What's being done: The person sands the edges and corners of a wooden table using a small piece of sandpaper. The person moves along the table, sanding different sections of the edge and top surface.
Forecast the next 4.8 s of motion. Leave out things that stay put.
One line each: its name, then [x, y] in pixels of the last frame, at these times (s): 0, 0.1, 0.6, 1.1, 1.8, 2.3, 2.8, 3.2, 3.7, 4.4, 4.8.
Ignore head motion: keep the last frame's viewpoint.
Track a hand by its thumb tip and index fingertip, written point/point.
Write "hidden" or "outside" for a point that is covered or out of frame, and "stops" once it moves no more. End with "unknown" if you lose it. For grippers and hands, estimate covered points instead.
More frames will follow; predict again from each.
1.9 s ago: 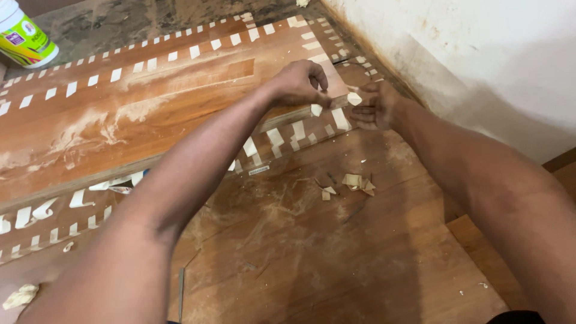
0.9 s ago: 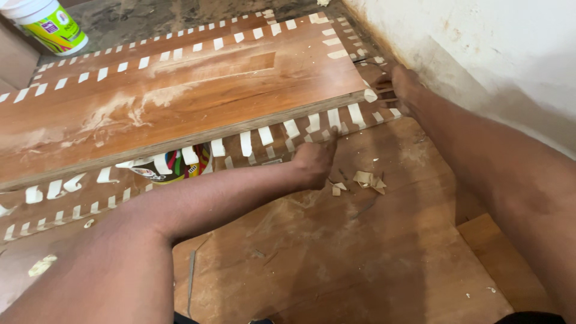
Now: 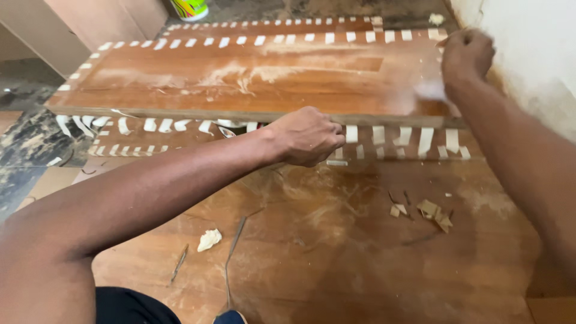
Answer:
brown triangular sanding piece: [444, 42] [418, 47] [406, 57] [413, 52] [414, 55] [410, 57] [406, 57] [404, 56] [396, 49] [378, 58] [380, 57]
left hand: [333, 146]/[329, 145] [319, 156]/[317, 154] [31, 34]/[25, 42] [39, 50]/[40, 68] [9, 203]/[82, 230] [210, 107]/[213, 83] [213, 116]/[218, 93] [214, 122]/[216, 94] [215, 122]/[221, 84] [218, 109]/[222, 86] [223, 110]/[225, 90]
right hand: [458, 37]/[451, 42] [421, 47]/[418, 51] [400, 67]/[402, 62] [404, 69]/[411, 62] [405, 71]/[405, 67] [399, 71]/[407, 65] [394, 74]/[403, 65] [392, 76]/[401, 66] [382, 77]/[391, 62] [367, 88]/[379, 66] [373, 91]/[374, 66]

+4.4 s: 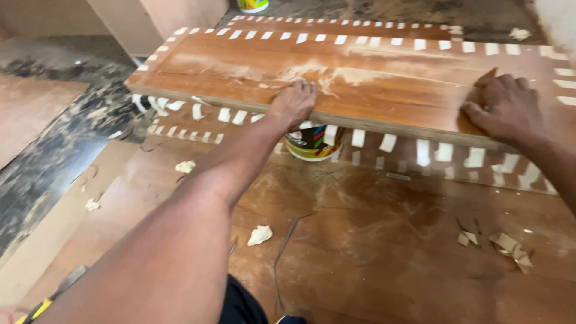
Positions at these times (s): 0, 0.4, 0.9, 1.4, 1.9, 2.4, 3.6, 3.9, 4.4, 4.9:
brown triangular sanding piece: [486, 78] [486, 77] [496, 76] [484, 77] [379, 87] [366, 97] stops
crumpled wad of masking tape strips: hidden hidden hidden hidden hidden hidden [325, 138] [322, 142] [284, 171] [287, 145]
left hand: [300, 105]/[309, 82] [304, 105]/[311, 86] [307, 114]/[315, 90] [310, 116]/[316, 88] [312, 128]/[321, 89] [317, 123]/[323, 91] [304, 139]/[325, 90] [304, 135]/[324, 89] [327, 120]/[320, 85] [322, 125]/[320, 85]
right hand: [466, 109]/[482, 87] [467, 112]/[475, 86] [475, 114]/[469, 99] [462, 108]/[482, 89] [386, 83]/[382, 81] [376, 89]/[385, 76] [322, 139]/[314, 144] [320, 148]/[314, 154] [283, 183]/[284, 183] [290, 138]/[287, 146]

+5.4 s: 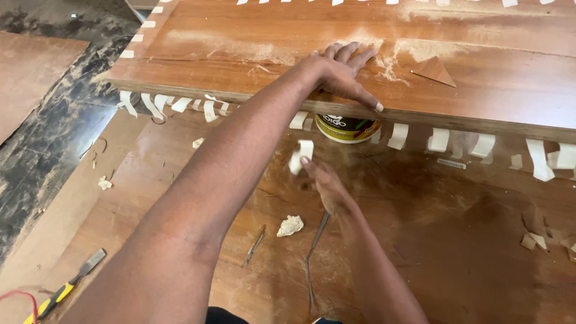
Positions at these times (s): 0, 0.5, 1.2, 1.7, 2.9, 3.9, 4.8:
crumpled wad of masking tape strips: [301, 157] [313, 144] [392, 147] [408, 175] [473, 163] [529, 185] [500, 169]
right hand: [306, 160]/[296, 166] [312, 152]/[307, 157] [402, 136]/[385, 137] [428, 177]/[407, 168] [478, 157]/[478, 155] outside/[558, 151] [532, 149]/[526, 151]

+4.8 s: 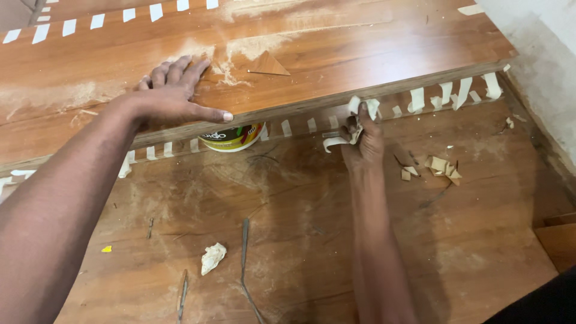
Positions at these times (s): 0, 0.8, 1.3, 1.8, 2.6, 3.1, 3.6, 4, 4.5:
crumpled wad of masking tape strips: [354, 131] [387, 122] [436, 95] [465, 128] [505, 70] [459, 122] [494, 89] [451, 93] [458, 92]
left hand: [225, 124]/[203, 57] [224, 126]/[203, 60] [220, 125]/[200, 61] [219, 124]/[197, 58] [214, 129]/[195, 62] [215, 125]/[198, 61] [218, 128]/[198, 63] stops
right hand: [366, 107]/[365, 109] [412, 112]/[400, 113] [451, 95]/[444, 85] [469, 133]/[438, 114] [508, 75]/[495, 73] [479, 119]/[455, 101] [498, 74]/[489, 68] [461, 86]/[449, 84] [471, 66]/[509, 39]

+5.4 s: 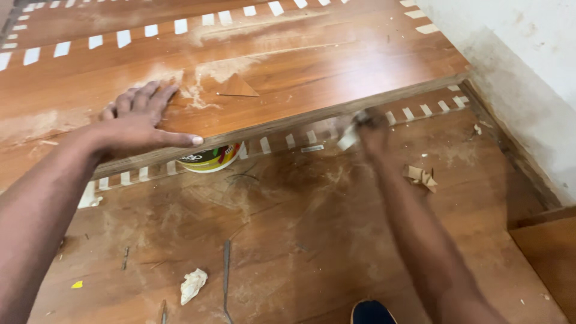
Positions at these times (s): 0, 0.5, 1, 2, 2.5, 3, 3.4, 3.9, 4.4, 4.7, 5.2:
crumpled wad of masking tape strips: [351, 133] [74, 258] [27, 118] [31, 166] [32, 162] [22, 161] [6, 157] [16, 154] [16, 149] [27, 148] [20, 150]
crumpled wad of masking tape strips: hidden hidden [15, 233] [19, 209] [55, 201] [32, 220] [80, 186] [56, 208] [139, 194] outside [6, 208]
left hand: [193, 148]/[171, 84] [49, 163]/[17, 135] [8, 229]/outside [36, 203]/[43, 207] [63, 198]/[70, 205] [28, 228]/[76, 200] [86, 179]/[88, 175] [72, 208]/[91, 191] [138, 186]/[144, 181] outside/[28, 214] [14, 192]/[15, 190]
right hand: [357, 122]/[358, 113] [37, 212]/[75, 236] outside outside outside outside outside outside outside stops

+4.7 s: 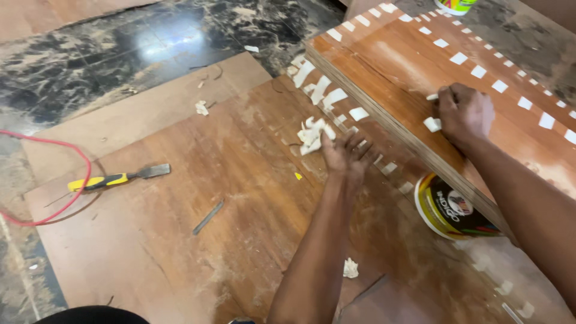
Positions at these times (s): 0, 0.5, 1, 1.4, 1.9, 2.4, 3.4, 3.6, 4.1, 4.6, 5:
crumpled wad of masking tape strips: [433, 123] [432, 122] [436, 117] [431, 119] [429, 119] [431, 120] [435, 120] [433, 117] [425, 121] [420, 102] [445, 40]
crumpled wad of masking tape strips: [314, 135] [345, 115] [300, 108] [306, 79] [308, 104] [272, 49] [332, 116] [339, 127] [356, 107] [405, 93] [439, 39]
left hand: [323, 134]/[354, 133] [361, 114]/[360, 113] [300, 111]/[332, 111] [311, 73]/[326, 77] [305, 100]/[320, 102] [269, 46]/[292, 51] [332, 117]/[337, 121] [329, 126]/[334, 127] [358, 91]/[346, 95] [426, 52]/[402, 68] [445, 52]/[434, 44]
right hand: [441, 87]/[442, 100] [443, 88]/[444, 102] [446, 84]/[442, 99] [442, 85]/[438, 98] [442, 86]/[441, 98] [441, 85]/[438, 97] [444, 89]/[444, 98] [448, 95]/[446, 100] [444, 92]/[440, 105] [417, 61]/[404, 55] [455, 36]/[408, 31]

